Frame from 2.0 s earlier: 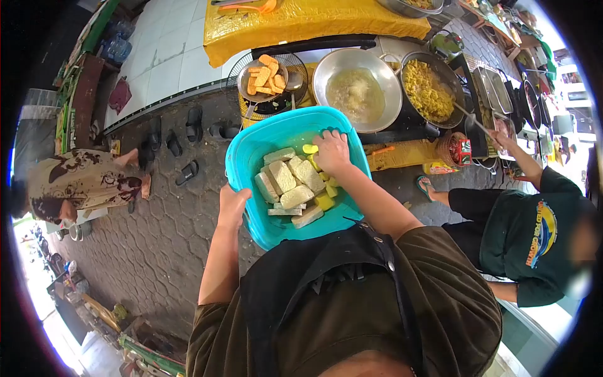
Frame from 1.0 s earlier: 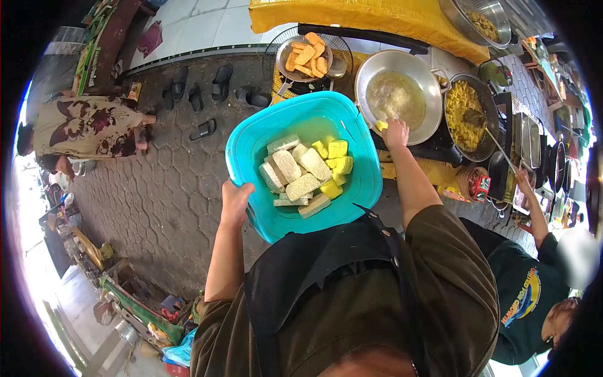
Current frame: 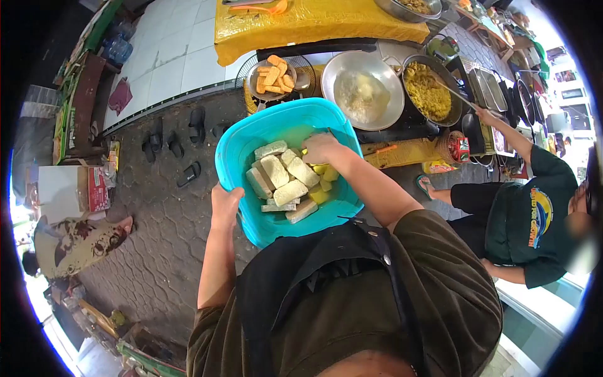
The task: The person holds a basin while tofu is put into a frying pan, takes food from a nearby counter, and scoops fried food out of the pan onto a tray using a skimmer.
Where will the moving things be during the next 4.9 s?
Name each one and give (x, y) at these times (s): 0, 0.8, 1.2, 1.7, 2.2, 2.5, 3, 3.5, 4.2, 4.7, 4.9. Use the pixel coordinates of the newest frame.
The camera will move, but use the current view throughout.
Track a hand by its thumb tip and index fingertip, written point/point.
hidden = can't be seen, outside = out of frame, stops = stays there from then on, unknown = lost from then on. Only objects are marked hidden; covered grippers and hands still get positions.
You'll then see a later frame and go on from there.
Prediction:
turquoise plastic basin: (288, 172) (294, 167) (297, 158) (292, 163) (289, 165) (291, 168) (296, 168) (298, 160) (293, 157) (291, 164) (291, 163)
yellow tofu piece: (305, 153) (310, 152) (316, 142) (350, 108) hidden hidden hidden hidden hidden hidden hidden
yellow tofu piece: hidden hidden hidden (292, 133) (292, 133) (301, 137) (315, 145) (361, 103) hidden hidden hidden
left hand: (242, 192)/(243, 182) (246, 187)/(248, 179) (251, 183)/(252, 174) (249, 194)/(249, 188) (247, 194)/(247, 187) (246, 193)/(247, 185) (249, 188)/(250, 182) (253, 185)/(254, 178) (249, 183)/(249, 174) (244, 185)/(245, 177) (245, 185)/(246, 178)
right hand: (307, 159)/(309, 152) (317, 160)/(306, 145) (325, 145)/(312, 131) (353, 110)/(350, 101) (309, 138)/(294, 130) (312, 146)/(299, 136) (324, 143)/(317, 135) (366, 105)/(367, 94) (328, 146)/(310, 133) (324, 154)/(315, 150) (327, 152)/(317, 146)

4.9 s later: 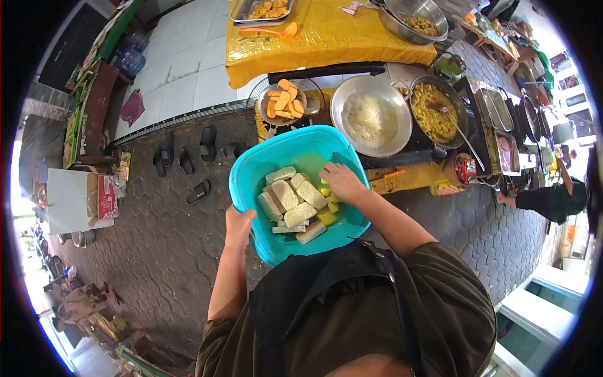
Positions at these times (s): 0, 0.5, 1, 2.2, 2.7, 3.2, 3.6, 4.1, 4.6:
yellow tofu piece: (324, 181) (364, 137) hidden hidden hidden hidden hidden hidden hidden
yellow tofu piece: hidden (335, 186) (335, 186) (327, 178) (350, 123) hidden hidden hidden hidden
yellow tofu piece: hidden hidden hidden (330, 199) (330, 199) (330, 199) (332, 199) (336, 200) (385, 150)
left hand: (254, 213)/(255, 206) (257, 216)/(257, 209) (256, 221)/(256, 212) (257, 217)/(257, 208) (257, 226)/(256, 219) (249, 225)/(249, 217) (248, 219)/(249, 211) (248, 219)/(249, 213) (253, 222)/(253, 216)
right hand: (334, 182)/(325, 176) (371, 140)/(366, 131) (353, 166)/(346, 156) (335, 183)/(331, 172) (351, 127)/(355, 121) (331, 162)/(326, 151) (328, 212)/(325, 192) (342, 204)/(332, 191) (390, 148)/(398, 144)

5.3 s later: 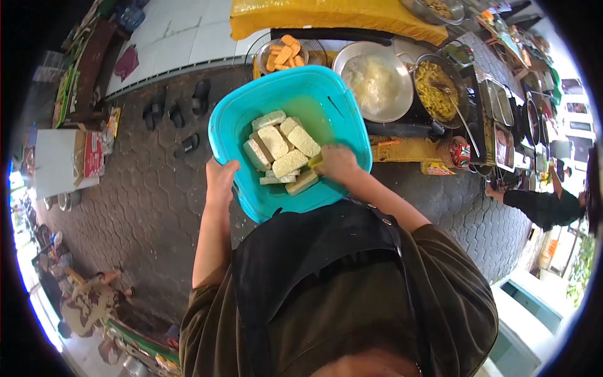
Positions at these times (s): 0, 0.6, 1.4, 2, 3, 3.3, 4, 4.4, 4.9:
turquoise plastic basin: (289, 143) (282, 144) (276, 132) (256, 143) (207, 233) (228, 226) (258, 192) stops
yellow tofu piece: (316, 162) (335, 135) (362, 99) hidden hidden hidden hidden hidden hidden
left hand: (237, 163)/(239, 154) (231, 163)/(232, 156) (228, 166)/(228, 159) (217, 190)/(216, 184) (201, 260)/(199, 258) (228, 250)/(227, 248) (257, 210)/(251, 209) (256, 221)/(251, 220) (224, 248)/(220, 244)
right hand: (321, 165)/(327, 153) (311, 169)/(314, 150) (364, 95)/(373, 95) (341, 119)/(343, 116) (358, 226)/(357, 222) (341, 248)/(340, 242) (309, 244)/(308, 237) (303, 241)/(302, 235) (302, 124)/(318, 116)

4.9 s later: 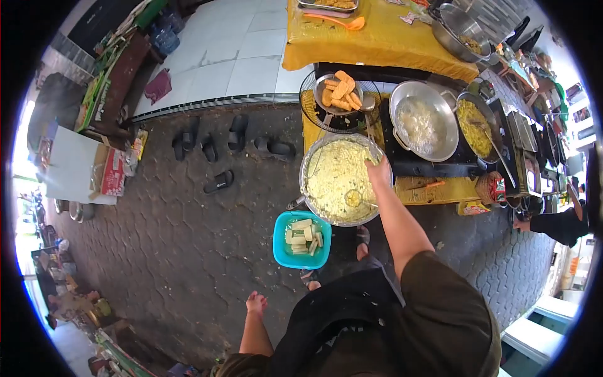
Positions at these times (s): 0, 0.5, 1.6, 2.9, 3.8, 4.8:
long-handled metal spatula: (368, 124) (373, 114) (440, 151) (466, 146) (501, 225) (541, 257)
left hand: (262, 296)/(256, 291) (316, 292)/(313, 288) (308, 291)/(305, 285) (378, 211)/(374, 210) (386, 215)/(382, 214) (499, 237)/(495, 233)
right hand: (366, 162)/(381, 154) (375, 129)/(373, 133) (454, 180)/(454, 183) (484, 166)/(475, 176) (500, 247)/(500, 253) (539, 265)/(538, 268)

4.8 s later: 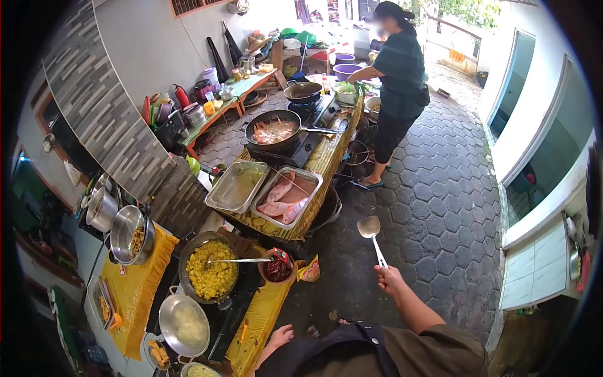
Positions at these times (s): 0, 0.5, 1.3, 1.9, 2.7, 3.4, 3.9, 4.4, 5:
long-handled metal spatula: (376, 249) (358, 259) (343, 139) (273, 213) (191, 316) (183, 319) (188, 318) (183, 315) (186, 332)
left hand: (292, 331)/(292, 327) (273, 323)/(275, 321) (295, 347)/(294, 346) outside outside outside outside outside outside
right hand: (377, 268)/(382, 270) (364, 273)/(370, 275) (357, 155)/(357, 158) (299, 214)/(297, 220) (201, 320)/(201, 321) (194, 321)/(193, 323) (196, 319)/(197, 320) (182, 307)/(185, 308) (186, 324)/(187, 324)

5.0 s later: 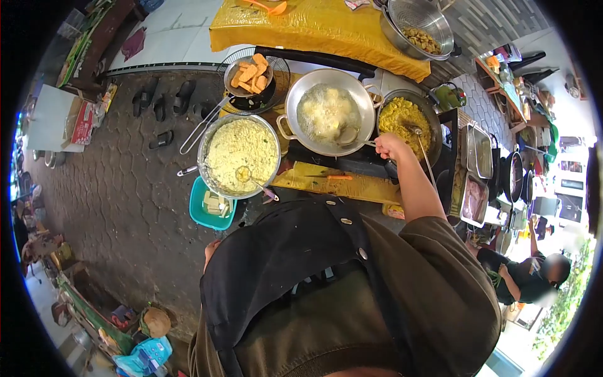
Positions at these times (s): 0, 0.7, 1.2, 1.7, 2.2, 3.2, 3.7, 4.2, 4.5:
long-handled metal spatula: (361, 140) (328, 141) (329, 134) (326, 132) (325, 128) (331, 116) (345, 102) (344, 116) (353, 143)
left hand: (221, 242)/(220, 240) (195, 219)/(196, 217) (191, 226)/(191, 223) (196, 225)/(196, 222) (198, 226)/(200, 224) (199, 231)/(202, 228) (198, 235)/(199, 232) (233, 271)/(231, 266) (263, 281)/(261, 277)
right hand: (377, 142)/(377, 145) (332, 157)/(331, 156) (328, 140)/(326, 139) (330, 157)/(333, 153) (332, 159)/(336, 151) (335, 132)/(338, 129) (346, 127)/(349, 116) (357, 151)/(355, 136) (379, 179)/(373, 163)

